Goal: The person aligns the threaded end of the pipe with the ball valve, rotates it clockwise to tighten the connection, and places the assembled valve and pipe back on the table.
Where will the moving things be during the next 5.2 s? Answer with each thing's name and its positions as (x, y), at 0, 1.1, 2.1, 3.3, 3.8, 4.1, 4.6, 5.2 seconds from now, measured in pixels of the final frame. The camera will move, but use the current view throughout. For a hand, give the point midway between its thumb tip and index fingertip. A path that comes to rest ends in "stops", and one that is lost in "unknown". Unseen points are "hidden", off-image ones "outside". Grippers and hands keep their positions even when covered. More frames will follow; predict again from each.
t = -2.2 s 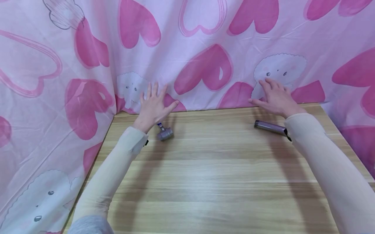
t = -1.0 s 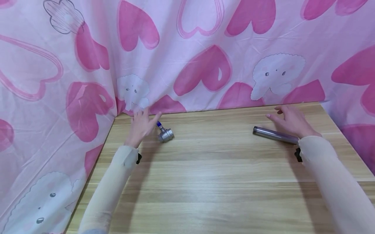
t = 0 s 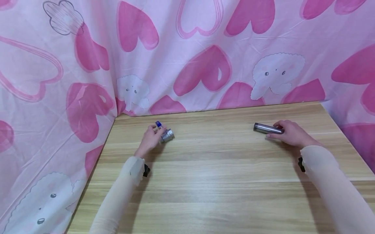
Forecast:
metal ball valve with blue handle: (166, 135) (165, 132) (166, 133) (165, 134) (165, 133) (164, 131) (163, 127) (161, 122)
threaded steel pipe: (273, 131) (275, 132) (274, 132) (273, 128) (273, 127) (272, 126) (274, 124) (270, 121)
left hand: (160, 126) (167, 133) (168, 137) (168, 137) (167, 136) (167, 134) (167, 129) (165, 122)
right hand: (272, 132) (283, 135) (284, 136) (282, 130) (282, 128) (281, 127) (283, 125) (279, 123)

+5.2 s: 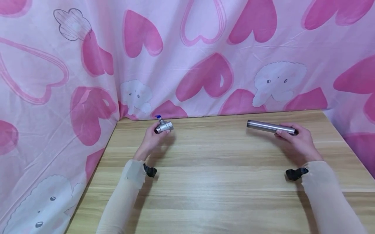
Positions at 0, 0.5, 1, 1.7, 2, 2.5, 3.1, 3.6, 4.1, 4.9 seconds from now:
metal ball valve with blue handle: (163, 126) (165, 123) (167, 122) (173, 121) (179, 122) (182, 123) (186, 125) stops
threaded steel pipe: (272, 127) (266, 125) (256, 122) (247, 121) (241, 121) (235, 123) (231, 125) (227, 125) (225, 125) (220, 125)
left hand: (167, 127) (164, 124) (168, 123) (174, 121) (180, 123) (182, 124) (187, 126) stops
right hand: (281, 129) (275, 126) (268, 123) (259, 122) (253, 122) (247, 123) (243, 125) (240, 126) (237, 125) (233, 126)

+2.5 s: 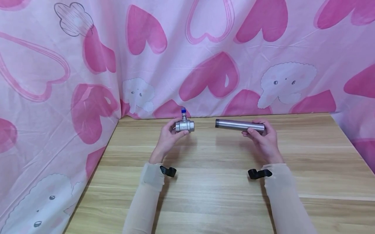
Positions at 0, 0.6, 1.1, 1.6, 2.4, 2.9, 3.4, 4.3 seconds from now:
threaded steel pipe: (240, 125) (235, 127) (232, 128) (229, 127) (225, 127) stops
left hand: (185, 125) (190, 126) stops
right hand: (253, 126) (248, 128) (245, 129) (242, 127) (238, 129) (237, 129) stops

